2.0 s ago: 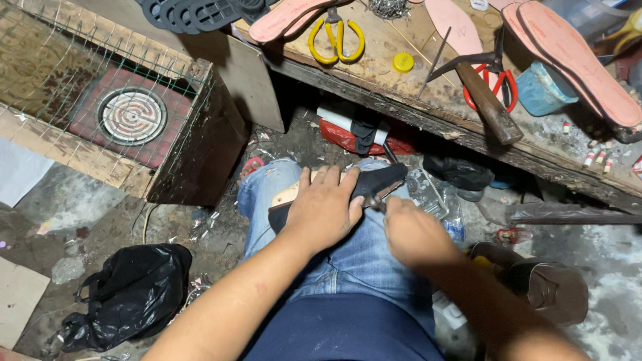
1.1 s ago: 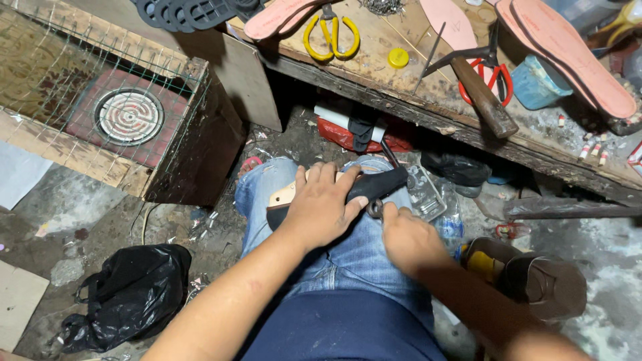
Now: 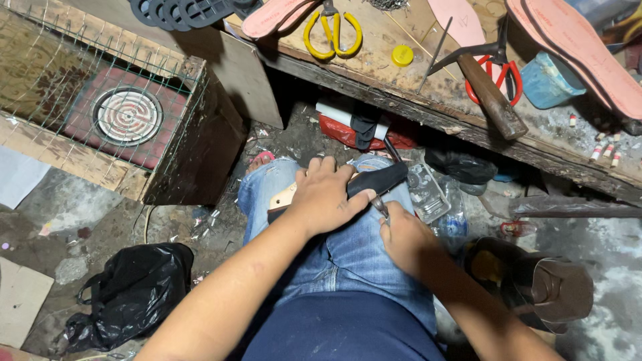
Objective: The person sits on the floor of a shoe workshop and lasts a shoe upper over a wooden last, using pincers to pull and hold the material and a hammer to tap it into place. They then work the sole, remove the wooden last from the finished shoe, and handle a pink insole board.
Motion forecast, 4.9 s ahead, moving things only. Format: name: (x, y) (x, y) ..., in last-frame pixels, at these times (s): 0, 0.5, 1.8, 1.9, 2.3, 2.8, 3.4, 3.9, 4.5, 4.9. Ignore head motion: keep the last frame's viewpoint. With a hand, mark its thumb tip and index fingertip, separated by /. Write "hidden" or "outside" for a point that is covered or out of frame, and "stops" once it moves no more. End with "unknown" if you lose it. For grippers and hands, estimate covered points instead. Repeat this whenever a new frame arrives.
black shoe on a wooden last: (353, 187) (351, 184) (341, 189) (339, 187) (339, 187) (338, 185) (332, 185) (334, 185) (331, 187) (328, 191)
metal pincers with grey handles: (384, 213) (391, 275) (385, 267) stops
cobbler's hammer with wooden handle: (485, 88) (485, 88) (471, 87) (478, 108) (523, 190) (393, 196) (353, 196) (371, 201) (395, 172) (407, 197)
left hand: (369, 199)/(351, 174) (365, 189)/(342, 178) (328, 216)/(332, 161) (329, 217)/(331, 158) (327, 219)/(334, 161) (337, 216)/(325, 158) (301, 198)/(303, 178) (304, 194)/(306, 174) (291, 201)/(292, 181) (292, 205)/(291, 183)
right hand: (384, 222)/(389, 214) (396, 248)/(406, 207) (470, 110)/(487, 97) (469, 138)/(460, 135) (449, 207)/(445, 207) (382, 215)/(384, 188) (358, 224)/(362, 205) (353, 215)/(365, 197) (406, 208)/(409, 199) (400, 221)/(410, 225)

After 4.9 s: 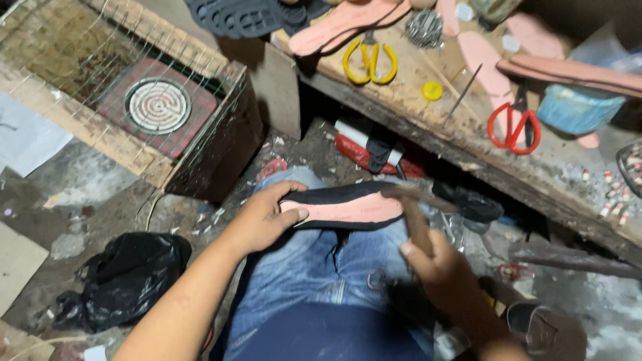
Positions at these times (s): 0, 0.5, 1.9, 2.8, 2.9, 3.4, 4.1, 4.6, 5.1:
black shoe on a wooden last: (341, 208) (338, 215) (345, 215) (344, 226) (342, 234) (340, 226) (343, 226) (344, 223) (331, 214)
cobbler's hammer with wooden handle: (417, 226) (416, 228) (433, 237) (437, 220) (437, 217) (455, 245) (454, 244) (458, 242) (506, 139)
left hand: (304, 216)/(306, 194) (303, 240)/(307, 199) (293, 242)/(324, 208) (307, 263)/(302, 197) (308, 267)/(305, 213) (307, 250)/(305, 223) (313, 249)/(309, 219) (311, 247)/(311, 219) (290, 207)/(296, 211)
right hand: (406, 248)/(414, 253) (414, 244)/(423, 213) (434, 261)/(444, 228) (419, 230)/(421, 227) (413, 233)/(417, 225) (437, 260)/(442, 257) (438, 257)/(448, 256) (441, 253)/(446, 249) (493, 157)/(514, 134)

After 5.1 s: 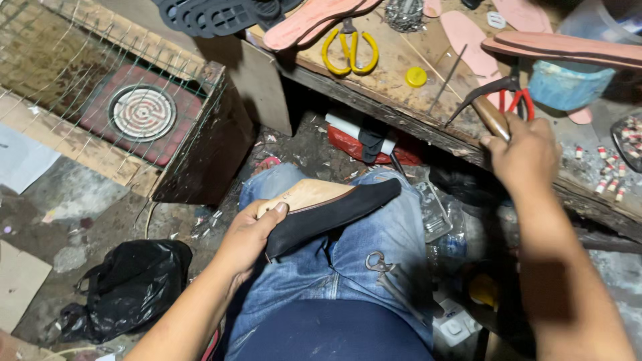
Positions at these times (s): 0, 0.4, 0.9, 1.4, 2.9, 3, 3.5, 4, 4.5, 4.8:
black shoe on a wooden last: (323, 210) (337, 218) (308, 187) (299, 193) (334, 221) (326, 214) (321, 251) (323, 251) (303, 240) (291, 237)
metal pincers with grey handles: (391, 280) (391, 280) (398, 276) (402, 273) (383, 288) stops
cobbler's hammer with wooden handle: (494, 120) (502, 131) stops
left hand: (281, 206)/(288, 210) (281, 210)/(292, 206) (267, 172)/(332, 177) (271, 179)/(320, 183) (321, 205)/(353, 211) (305, 194)/(351, 200) (300, 255)/(355, 219) (318, 248)/(357, 224) (279, 175)/(297, 165) (284, 145)/(307, 161)
right hand: (485, 139)/(505, 114) (448, 165)/(414, 187) (340, 275)/(338, 221) (412, 288)/(417, 269) (345, 207)/(355, 131) (325, 180)/(329, 115) (313, 213)/(298, 162) (324, 197)/(310, 163) (331, 174)/(306, 178) (330, 176)/(321, 177)

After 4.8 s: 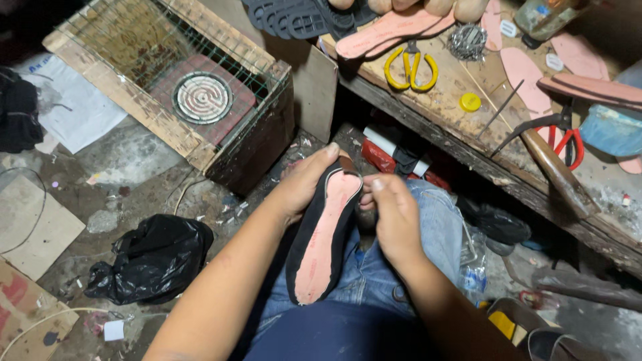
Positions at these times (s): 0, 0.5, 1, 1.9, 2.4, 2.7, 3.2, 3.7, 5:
black shoe on a wooden last: (323, 233) (315, 208) (310, 170) (323, 180) (321, 177) (317, 174) (300, 169) (309, 166) (265, 131)
metal pincers with grey handles: (401, 296) (401, 296) (442, 280) (356, 228) (341, 216) (333, 207) (424, 148) (444, 116) (430, 167)
left hand: (333, 145)/(351, 164) (313, 126)/(325, 139) (304, 95)/(314, 109) (335, 130)/(330, 141) (330, 126)/(326, 137) (321, 120)/(320, 133) (274, 100)/(290, 106) (304, 141)/(300, 109) (267, 170)/(286, 152)
right hand: (370, 182)/(360, 182) (401, 270)/(409, 244) (421, 298)/(432, 270) (372, 231)/(317, 227) (328, 235)/(316, 227) (317, 223)/(314, 217) (413, 149)/(403, 150) (436, 113)/(428, 111) (418, 178)/(429, 162)

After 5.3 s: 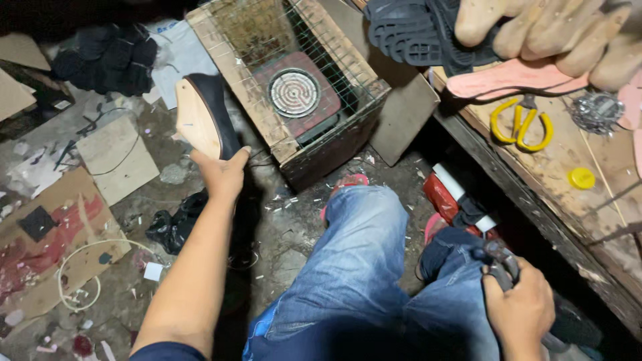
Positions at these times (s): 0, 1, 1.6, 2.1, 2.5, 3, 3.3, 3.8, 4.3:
black shoe on a wooden last: (205, 118) (275, 97) (275, 95) (275, 95) (252, 109) (274, 183) (354, 195) (381, 230) (411, 261)
metal pincers with grey handles: (502, 265) (501, 274) (501, 274) (501, 274) (500, 268) (400, 234) (413, 220) (425, 284) (437, 315)
left hand: (252, 138)/(202, 132) (258, 104)/(250, 110) (237, 100)/(246, 110) (269, 111)/(251, 109) (272, 137)/(236, 118) (265, 222)/(284, 197) (349, 249)/(372, 192) (386, 214)/(399, 185) (420, 233)/(405, 238)
right hand: (486, 270)/(512, 262) (487, 281)/(514, 267) (489, 276)/(513, 269) (487, 278)/(510, 272) (485, 278)/(506, 270) (373, 252)/(379, 231) (373, 233)/(392, 204) (397, 295)/(398, 270) (422, 330)/(431, 301)

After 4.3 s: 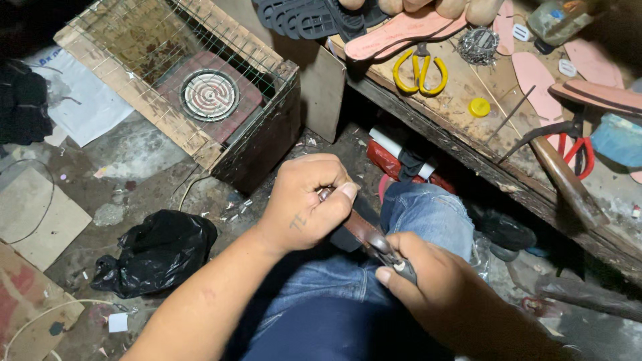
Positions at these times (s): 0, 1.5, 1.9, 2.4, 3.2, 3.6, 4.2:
black shoe on a wooden last: (351, 219) (350, 175) (363, 183) (340, 208) (344, 207) (335, 204) (343, 221)
metal pincers with grey handles: (393, 261) (391, 186) (396, 208) (369, 252) (365, 241) (361, 253) (373, 268)
left hand: (351, 191)/(341, 200) (351, 117)/(337, 140) (366, 132)/(348, 152) (342, 171)/(328, 180) (342, 168)/(329, 179) (331, 164)/(319, 175) (344, 179)/(329, 188)
right hand: (383, 278)/(386, 250) (391, 193)/(396, 164) (385, 209)/(402, 194) (365, 268)/(340, 259) (345, 230)/(343, 234) (352, 257)/(327, 254) (366, 261)/(345, 270)

